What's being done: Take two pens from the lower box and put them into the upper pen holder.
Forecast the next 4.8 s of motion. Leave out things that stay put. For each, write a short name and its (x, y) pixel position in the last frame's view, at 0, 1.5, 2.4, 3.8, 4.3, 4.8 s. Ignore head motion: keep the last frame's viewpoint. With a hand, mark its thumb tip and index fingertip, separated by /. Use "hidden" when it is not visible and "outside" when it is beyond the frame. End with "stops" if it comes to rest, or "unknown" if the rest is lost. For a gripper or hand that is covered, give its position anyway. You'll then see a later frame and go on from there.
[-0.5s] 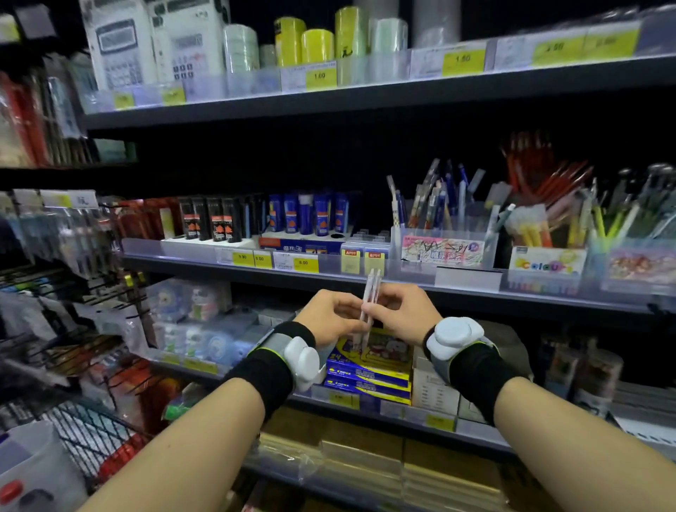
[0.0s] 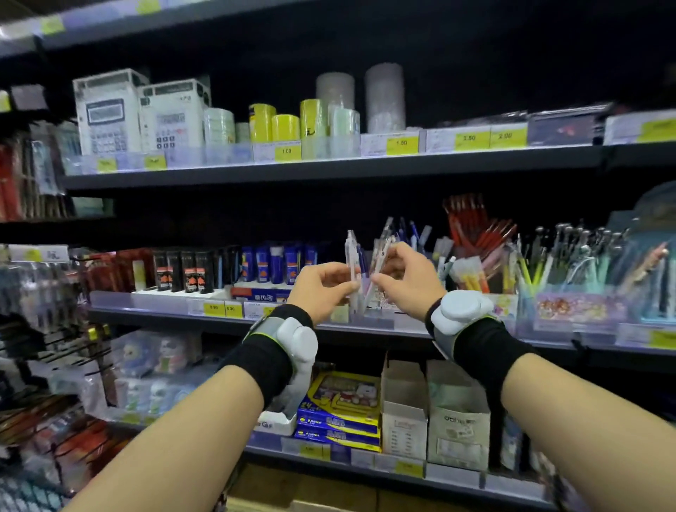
white translucent pen: (353, 270) (360, 255) (360, 260) (361, 267) stops
white translucent pen: (375, 274) (371, 261) (373, 263) (372, 264) hidden hidden
left hand: (358, 285)/(358, 274) (365, 261)/(359, 252) (366, 258)/(351, 251) (363, 267)/(358, 260) (339, 293)/(340, 291) (288, 390)/(296, 389)
right hand: (374, 274)/(382, 263) (374, 259)/(382, 269) (373, 256)/(385, 271) (374, 269)/(380, 279) (347, 296)/(356, 310) (322, 388)/(331, 394)

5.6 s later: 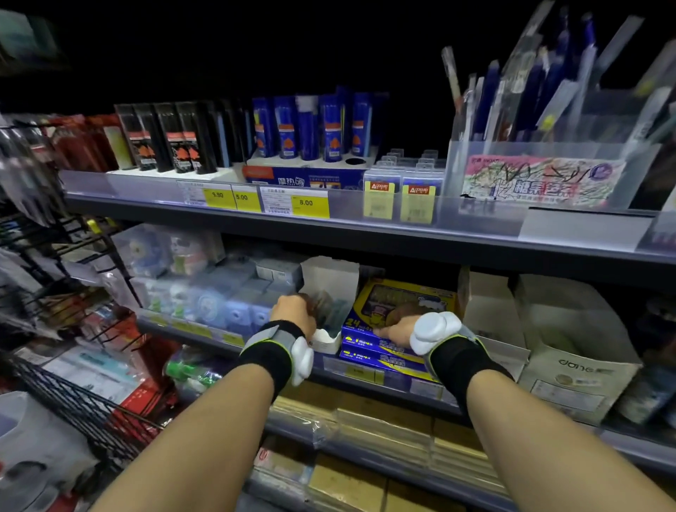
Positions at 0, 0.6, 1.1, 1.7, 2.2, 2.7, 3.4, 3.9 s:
beige patterned pen: hidden hidden (335, 295) (389, 294) (463, 251) (646, 35) (609, 3) (613, 50)
beige patterned pen: hidden hidden (338, 293) (395, 296) (473, 252) outside outside (606, 95)
left hand: (307, 318)/(307, 313) (318, 318)/(315, 307) (321, 312)/(322, 307) (386, 330)/(392, 330) (475, 267)/(486, 260) (624, 125)/(640, 99) (606, 39)/(616, 25) (601, 83)/(604, 71)
right hand: (375, 325)/(392, 326) (374, 326)/(394, 324) (375, 325)/(394, 327) (380, 340)/(379, 321) (469, 250)/(454, 241) outside/(649, 56) outside (603, 99)/(614, 123)

